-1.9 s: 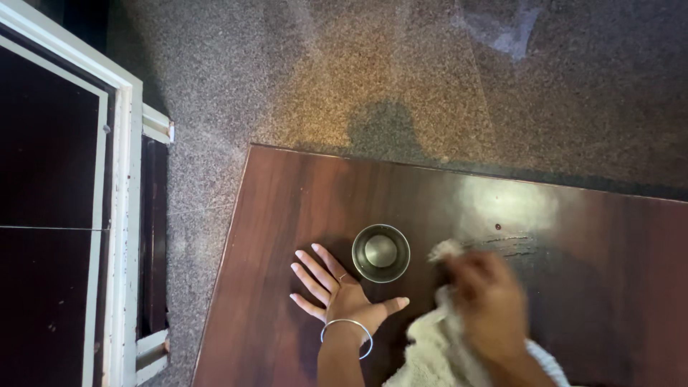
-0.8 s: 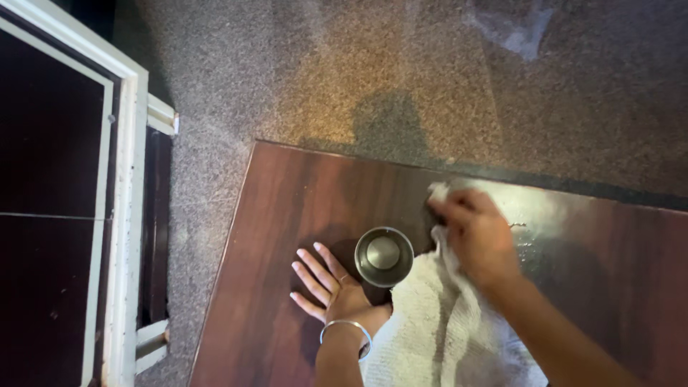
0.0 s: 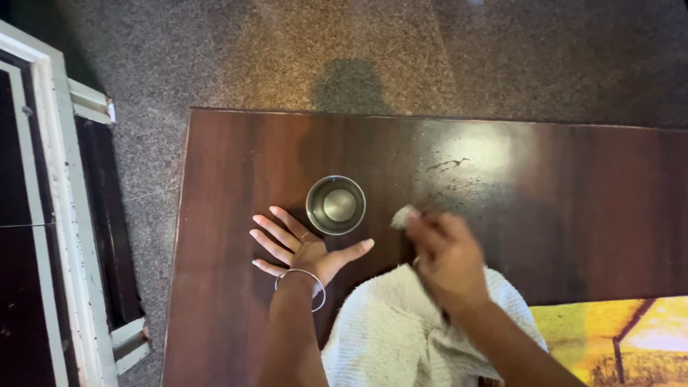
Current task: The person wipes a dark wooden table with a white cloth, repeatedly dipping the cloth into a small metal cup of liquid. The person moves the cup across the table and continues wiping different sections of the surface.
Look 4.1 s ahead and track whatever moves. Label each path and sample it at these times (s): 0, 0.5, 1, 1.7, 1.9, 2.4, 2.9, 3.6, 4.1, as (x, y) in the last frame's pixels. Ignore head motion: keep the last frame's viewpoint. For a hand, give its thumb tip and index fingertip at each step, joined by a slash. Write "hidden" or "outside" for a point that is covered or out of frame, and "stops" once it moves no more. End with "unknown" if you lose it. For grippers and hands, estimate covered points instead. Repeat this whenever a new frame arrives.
white cloth towel: (419, 331) (433, 340) (456, 340) (471, 281) (442, 284) (475, 266) (400, 333) (406, 370) (488, 355)
left hand: (370, 244)/(271, 211) (373, 246)/(269, 215) (374, 252)/(272, 216) (368, 243)/(269, 213) (366, 243)/(267, 214) (369, 242)/(270, 211) (371, 246)/(268, 214) (519, 248)/(470, 197) (510, 229)/(425, 172)
right hand: (418, 241)/(405, 223) (527, 242)/(528, 220) (539, 249)/(542, 241) (541, 178)/(550, 182) (471, 185)/(470, 171) (548, 142)/(560, 138) (418, 282)/(411, 264) (506, 329)/(499, 311) (526, 297)/(521, 267)

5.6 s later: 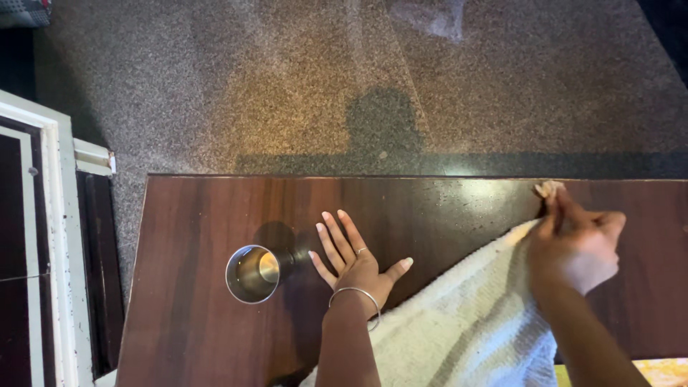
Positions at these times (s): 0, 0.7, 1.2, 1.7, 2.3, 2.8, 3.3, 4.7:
white cloth towel: (473, 328) (474, 322) (435, 344) outside outside outside outside outside
left hand: (412, 262)/(337, 214) (409, 259)/(336, 211) (410, 257)/(335, 205) (402, 286)/(342, 223) outside outside (415, 278)/(348, 237) (441, 261)/(345, 222)
right hand: (544, 207)/(558, 197) (567, 232)/(580, 229) (513, 332)/(510, 287) (457, 357)/(441, 332) outside/(474, 369) (574, 382)/(561, 351) (559, 338)/(568, 327) (485, 295)/(482, 286)

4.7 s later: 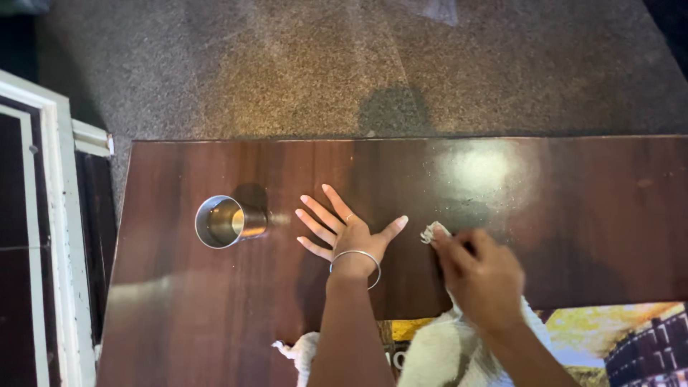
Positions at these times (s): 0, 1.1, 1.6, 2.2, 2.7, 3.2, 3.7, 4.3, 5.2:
white cloth towel: (446, 355) (432, 311) (444, 293) (484, 296) (486, 316) (470, 335) (464, 380) outside outside
left hand: (408, 219)/(319, 186) (401, 218)/(314, 183) (401, 221)/(316, 185) (402, 223)/(316, 186) (408, 226)/(350, 195) (607, 335)/(596, 282) outside/(536, 358) (456, 310)/(363, 318) (468, 325)/(350, 316)
right hand: (448, 250)/(445, 241) (475, 209)/(469, 198) (542, 158)/(549, 153) (618, 204)/(631, 194) (644, 261)/(652, 256) (666, 278)/(669, 273) (602, 288)/(588, 268) (584, 334)/(563, 293) (543, 313)/(582, 267)

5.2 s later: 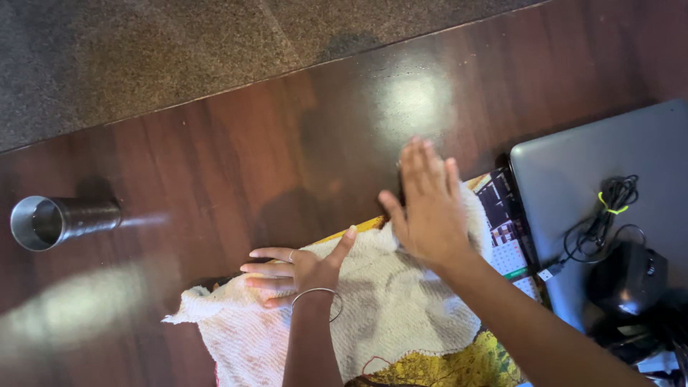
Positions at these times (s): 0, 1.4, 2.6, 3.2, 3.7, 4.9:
white cloth towel: (355, 306) (354, 255) (348, 281) (370, 261) (398, 229) (394, 193)
left hand: (353, 232)/(248, 255) (367, 235)/(264, 251) (345, 236)/(245, 247) (354, 114)/(279, 77) (377, 78)/(387, 24) (356, 94)/(343, 28)
right hand: (389, 195)/(411, 148) (381, 222)/(379, 174) (360, 213)/(362, 170) (402, 143)/(418, 97) (406, 147)/(441, 103) (364, 132)/(395, 73)

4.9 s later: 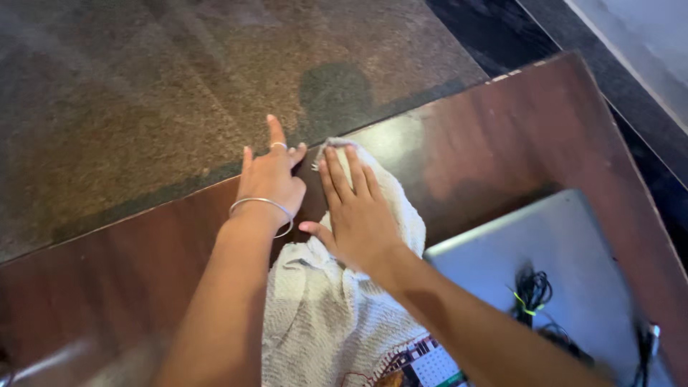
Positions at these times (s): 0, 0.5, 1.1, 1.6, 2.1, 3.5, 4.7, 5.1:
white cloth towel: (339, 290) (353, 274) (366, 267) (340, 313) (357, 307) (391, 254) (398, 225) (392, 238)
left hand: (291, 179)/(268, 115) (294, 179)/(277, 119) (293, 180)/(276, 121) (334, 283)/(324, 247) (377, 282)/(350, 231) (367, 193)/(372, 156) (375, 194)/(364, 162) (379, 197)/(368, 157)
right hand: (300, 225)/(325, 160) (392, 175)/(452, 140) (416, 140)/(481, 96) (344, 265)/(407, 216) (442, 176)/(520, 163) (437, 169)/(469, 125) (491, 140)/(576, 124) (446, 178)/(513, 134)

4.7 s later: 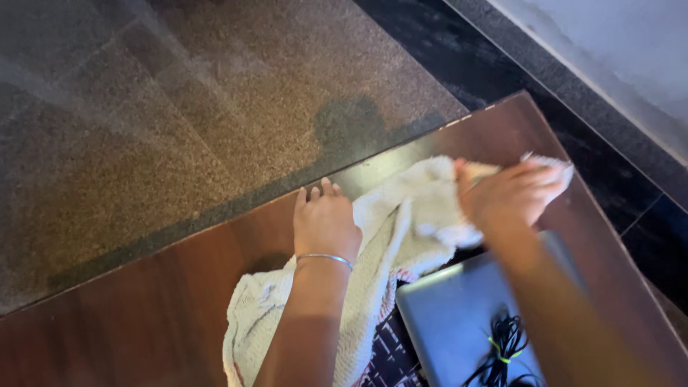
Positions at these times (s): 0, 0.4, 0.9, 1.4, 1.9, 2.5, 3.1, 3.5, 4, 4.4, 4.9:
white cloth towel: (371, 247) (360, 260) (348, 283) (360, 259) (346, 270) outside (312, 315) outside outside outside outside
left hand: (343, 218)/(334, 187) (347, 221)/(337, 183) (341, 216)/(344, 187) (337, 216)/(341, 183) (344, 217)/(342, 182) outside/(103, 375) outside outside outside outside outside
right hand: (456, 166)/(533, 151) (411, 202)/(472, 161) (394, 230)/(459, 215) (417, 209)/(451, 172) (408, 185)/(451, 144) (218, 351)/(203, 298) (289, 236)/(328, 186) (107, 353)/(104, 294) (130, 383)/(133, 324) (98, 352)/(109, 293) (260, 288)/(300, 249)

